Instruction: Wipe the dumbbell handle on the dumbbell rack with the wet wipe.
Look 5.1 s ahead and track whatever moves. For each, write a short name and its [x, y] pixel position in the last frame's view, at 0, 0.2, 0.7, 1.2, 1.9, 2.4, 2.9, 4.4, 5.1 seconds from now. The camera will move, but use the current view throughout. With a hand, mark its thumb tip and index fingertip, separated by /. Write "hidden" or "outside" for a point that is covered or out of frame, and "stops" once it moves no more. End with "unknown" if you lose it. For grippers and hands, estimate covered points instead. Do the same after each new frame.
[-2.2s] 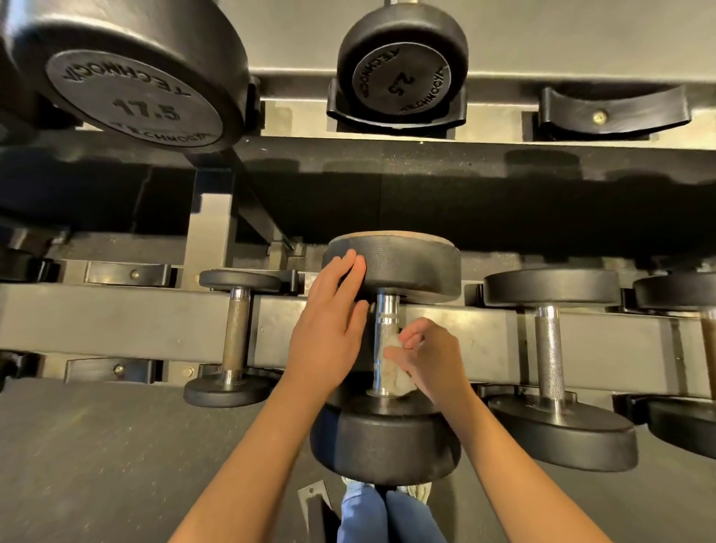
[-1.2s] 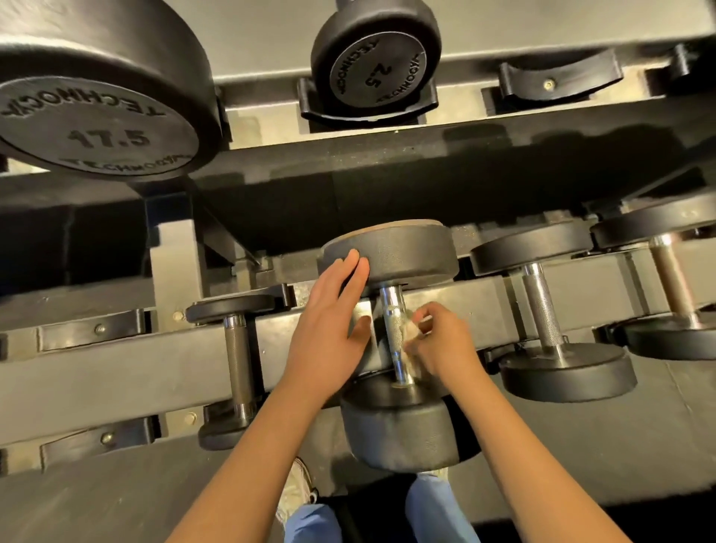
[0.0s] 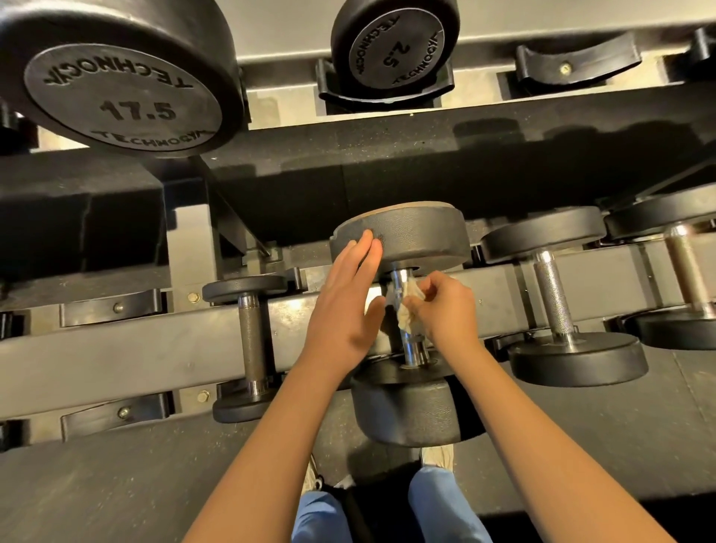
crumpled white wet wipe: [411, 306] [418, 341] [418, 339] [343, 339] [257, 330] [253, 318] [255, 326] [241, 344] [235, 331]
left hand: [379, 292]/[375, 233] [383, 286]/[375, 234] [368, 306]/[366, 249] [250, 372]/[235, 346] [229, 359]/[230, 369] [230, 358]/[237, 360] [226, 361]/[235, 363] [237, 337]/[239, 362] [229, 328]/[237, 339]
right hand: [407, 295]/[417, 297] [417, 337]/[427, 329] [415, 332]/[425, 325] [340, 326]/[343, 322] [255, 321]/[253, 322] [254, 310]/[252, 315] [254, 308]/[250, 313] [252, 363]/[268, 347] [256, 364]/[288, 330]

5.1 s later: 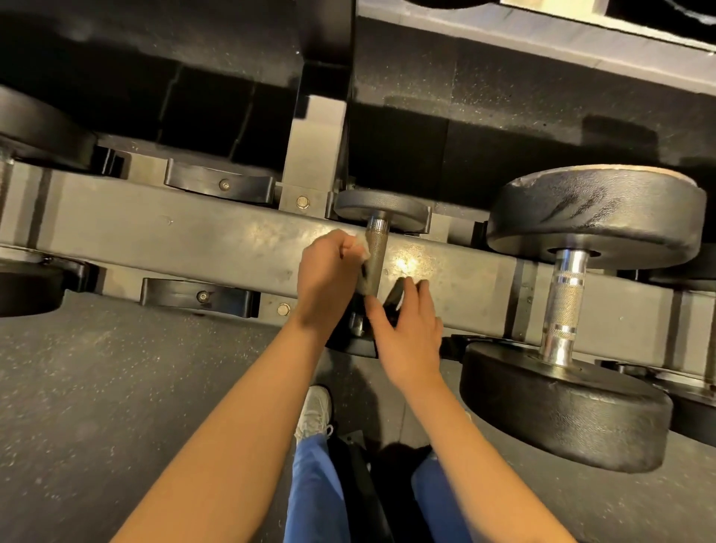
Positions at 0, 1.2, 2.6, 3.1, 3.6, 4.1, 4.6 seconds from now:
crumpled white wet wipe: [362, 253] [376, 285] [378, 303] [548, 212] outside outside outside
left hand: [356, 247]/[362, 263] [369, 249]/[379, 246] [367, 212]/[363, 182] outside outside outside outside
right hand: [371, 297]/[404, 272] [383, 282]/[381, 271] [382, 303]/[382, 295] [556, 193]/[561, 182] outside outside outside

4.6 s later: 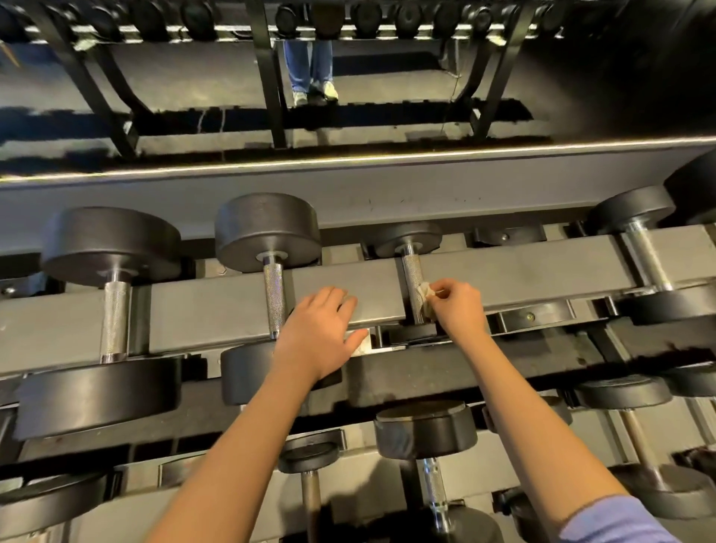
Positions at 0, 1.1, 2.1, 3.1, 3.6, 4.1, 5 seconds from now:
crumpled white wet wipe: [425, 297] [419, 289] [417, 275] [414, 279] [417, 299] [397, 272] [419, 293]
left hand: [366, 327]/[350, 302] [367, 325]/[354, 290] [367, 323]/[352, 290] [366, 325]/[351, 292] [389, 295]/[385, 276] [395, 258]/[398, 258] [417, 297]/[422, 295]
right hand: [432, 295]/[431, 289] [423, 289]/[426, 283] [421, 277]/[416, 271] [417, 275]/[417, 276] [423, 297]/[423, 290] [421, 302]/[427, 286] [430, 297]/[429, 291]

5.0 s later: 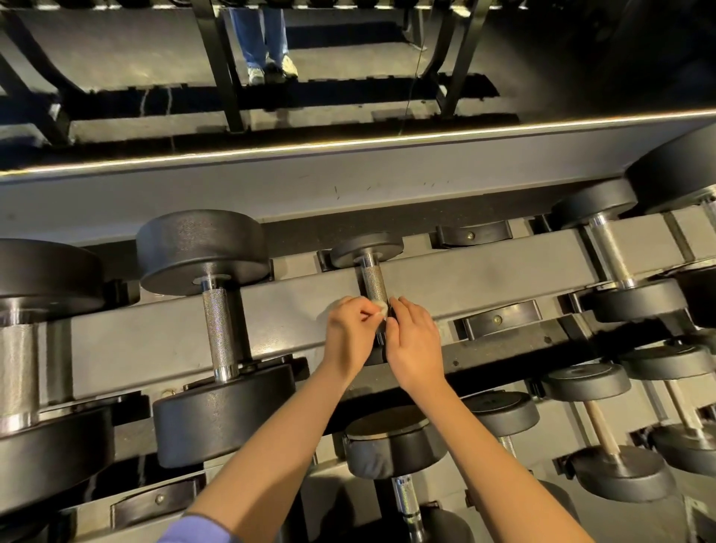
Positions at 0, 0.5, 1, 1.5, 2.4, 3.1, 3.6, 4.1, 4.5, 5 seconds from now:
crumpled white wet wipe: [380, 309] [377, 320] [300, 306] [209, 313] [209, 309] [209, 309] [212, 337] [208, 345] [213, 355] [203, 348]
left hand: [379, 313]/[384, 311] [377, 316]/[378, 325] [301, 293]/[299, 301] [195, 299]/[197, 305] [212, 313]/[207, 328] [204, 307]/[208, 307] [207, 330]/[211, 338] [211, 335]/[202, 346] [213, 347]/[208, 353] [204, 339]/[207, 330]
right hand: [391, 315]/[392, 303] [392, 316]/[395, 303] [357, 333]/[354, 316] [219, 338]/[232, 337] [226, 340]/[227, 353] [239, 339]/[235, 344] [243, 341]/[245, 344] [246, 341]/[249, 336] [248, 341]/[250, 336] [212, 347]/[201, 325]

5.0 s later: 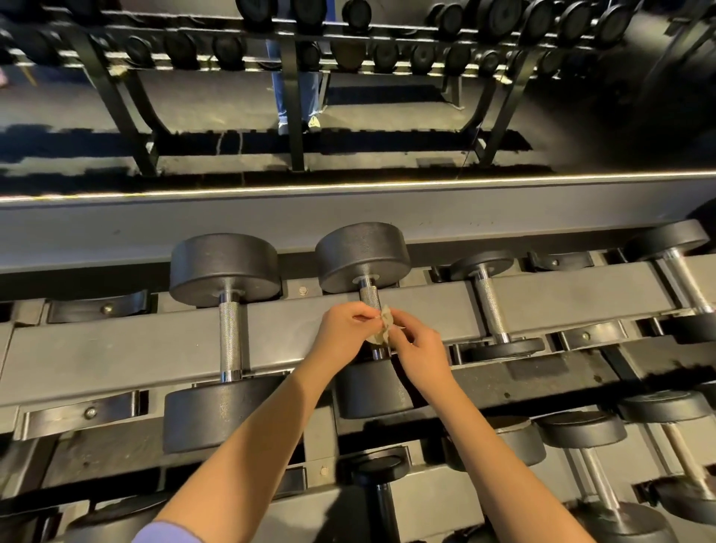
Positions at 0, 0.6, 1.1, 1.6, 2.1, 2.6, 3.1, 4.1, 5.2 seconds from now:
crumpled white wet wipe: [381, 327] [379, 314] [371, 302] [367, 282] [371, 288] [378, 316] [380, 337] [237, 365] [230, 357]
left hand: [383, 319]/[385, 313] [346, 271]/[347, 238] [344, 265]/[346, 235] [344, 265]/[346, 235] [343, 267]/[347, 236] [345, 268]/[346, 236] [344, 281]/[342, 247] [173, 342]/[193, 343] [176, 345]/[198, 354]
right hand: [389, 326]/[379, 309] [385, 318]/[390, 309] [375, 303]/[375, 299] [372, 280]/[375, 286] [374, 288]/[377, 292] [382, 318]/[390, 316] [385, 342]/[391, 338] [239, 367]/[242, 353] [229, 351]/[233, 346]

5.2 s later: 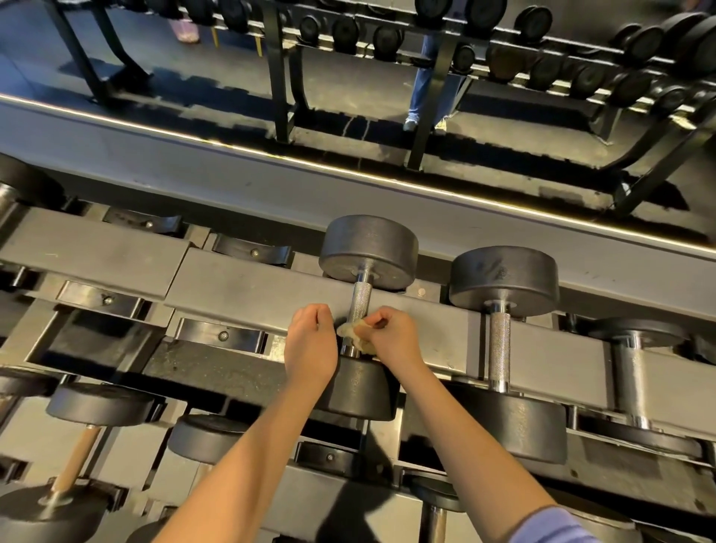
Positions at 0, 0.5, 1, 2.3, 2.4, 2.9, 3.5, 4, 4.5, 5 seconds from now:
crumpled white wet wipe: [355, 334] [357, 315] [356, 321] [352, 329] [354, 339] [353, 325] [354, 294] [356, 280] [348, 307] [341, 318]
left hand: [319, 307]/[332, 321] [328, 319]/[335, 315] [325, 319]/[336, 318] [329, 321]/[337, 319] [329, 322]/[338, 320] [349, 320]/[357, 324] [356, 288]/[357, 299] [356, 271]/[359, 286] [354, 293]/[351, 310] [348, 301]/[347, 313]
right hand: [355, 327]/[360, 324] [361, 307]/[362, 308] [362, 316]/[364, 316] [358, 328]/[361, 334] [353, 338]/[357, 344] [359, 323]/[357, 319] [366, 337]/[370, 328] [364, 338]/[365, 335] stops

